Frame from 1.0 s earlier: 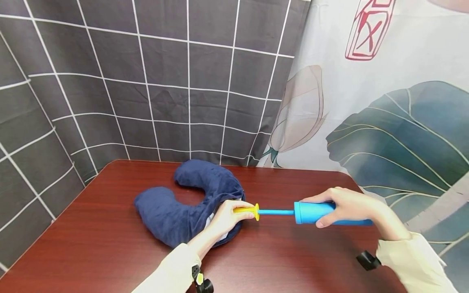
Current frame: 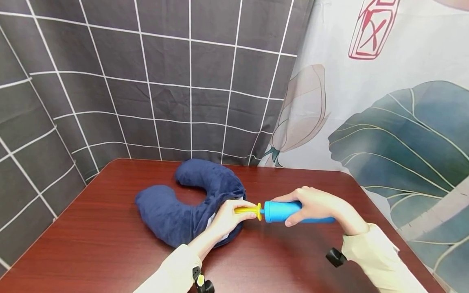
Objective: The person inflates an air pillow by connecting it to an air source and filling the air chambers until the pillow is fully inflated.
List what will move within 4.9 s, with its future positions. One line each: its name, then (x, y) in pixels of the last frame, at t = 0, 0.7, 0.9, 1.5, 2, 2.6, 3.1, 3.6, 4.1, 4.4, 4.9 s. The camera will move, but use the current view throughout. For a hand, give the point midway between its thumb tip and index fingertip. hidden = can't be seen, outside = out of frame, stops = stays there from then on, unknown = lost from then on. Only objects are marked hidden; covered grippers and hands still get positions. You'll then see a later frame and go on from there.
blue hand pump with yellow nozzle: (286, 212) (329, 211) (337, 212) (310, 211) (282, 209) (290, 208) (322, 208) (337, 210) (307, 208) (288, 207) (284, 207)
right hand: (282, 214) (328, 211) (337, 211) (306, 211) (278, 211) (286, 209) (321, 209) (336, 209) (303, 208) (283, 208) (280, 208)

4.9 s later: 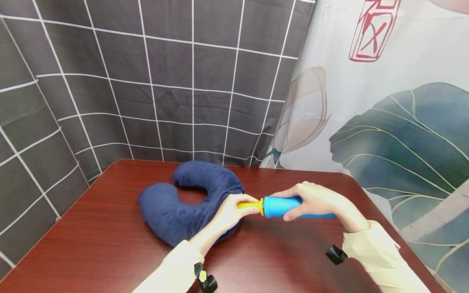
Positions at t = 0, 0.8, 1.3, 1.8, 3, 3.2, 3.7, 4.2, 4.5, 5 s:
blue hand pump with yellow nozzle: (285, 208) (331, 209) (336, 212) (309, 208) (298, 207) (308, 208) (331, 212) (332, 213) (318, 210) (292, 207)
right hand: (281, 209) (330, 209) (335, 211) (304, 209) (295, 209) (305, 209) (331, 211) (331, 213) (314, 211) (287, 209)

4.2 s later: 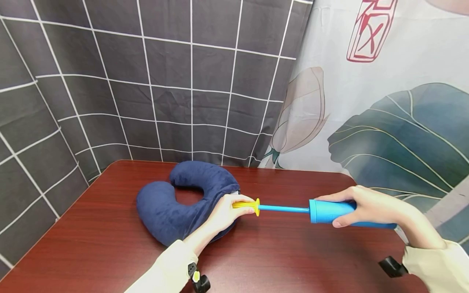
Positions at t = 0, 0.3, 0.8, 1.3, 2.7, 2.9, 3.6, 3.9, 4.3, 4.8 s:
blue hand pump with yellow nozzle: (331, 212) (316, 209) (290, 206) (282, 208) (343, 213) (338, 213) (300, 206) (283, 204) (282, 205) (305, 207)
right hand: (329, 212) (312, 210) (286, 208) (277, 210) (342, 212) (336, 212) (295, 207) (277, 206) (278, 207) (301, 208)

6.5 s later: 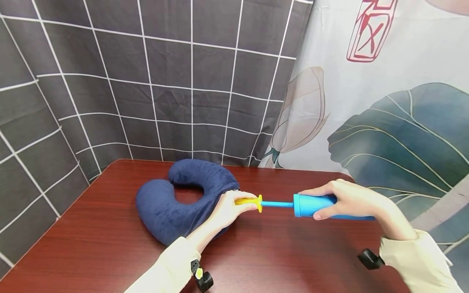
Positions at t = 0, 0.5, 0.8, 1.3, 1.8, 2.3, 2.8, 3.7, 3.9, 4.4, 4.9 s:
blue hand pump with yellow nozzle: (315, 206) (293, 204) (281, 205) (282, 207) (281, 208) (281, 207) (279, 208) (281, 207) (281, 206) (296, 201) (299, 196)
left hand: (261, 203) (261, 203) (261, 202) (260, 201) (252, 196) (244, 201) (228, 202) (225, 200) stops
right hand: (310, 207) (287, 206) (277, 206) (275, 207) (272, 210) (272, 208) (270, 209) (272, 208) (273, 208) (288, 201) (293, 194)

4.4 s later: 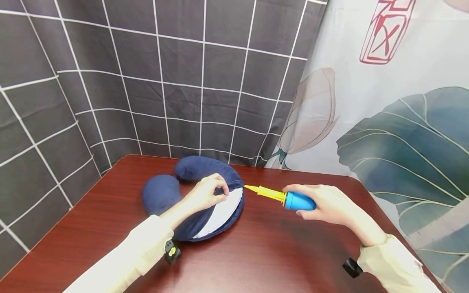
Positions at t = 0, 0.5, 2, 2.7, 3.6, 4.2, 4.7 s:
blue hand pump with yellow nozzle: (303, 203) (306, 197) (307, 200) (315, 195) stops
right hand: (295, 203) (300, 196) (300, 194) (266, 185) (233, 193) (231, 199) (229, 200)

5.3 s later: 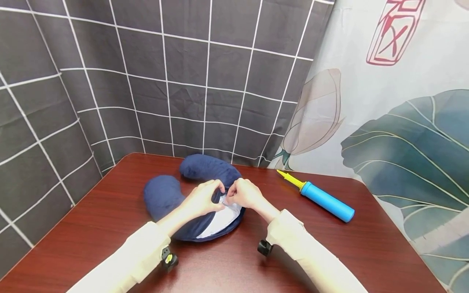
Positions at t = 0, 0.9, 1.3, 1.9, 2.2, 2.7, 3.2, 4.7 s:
left hand: (225, 201) (227, 199) (226, 197) (220, 208) (220, 213) (221, 216) (222, 212) (244, 187)
right hand: (229, 202) (229, 200) (231, 192) (240, 198) (246, 212) (240, 217) (253, 183) (252, 186)

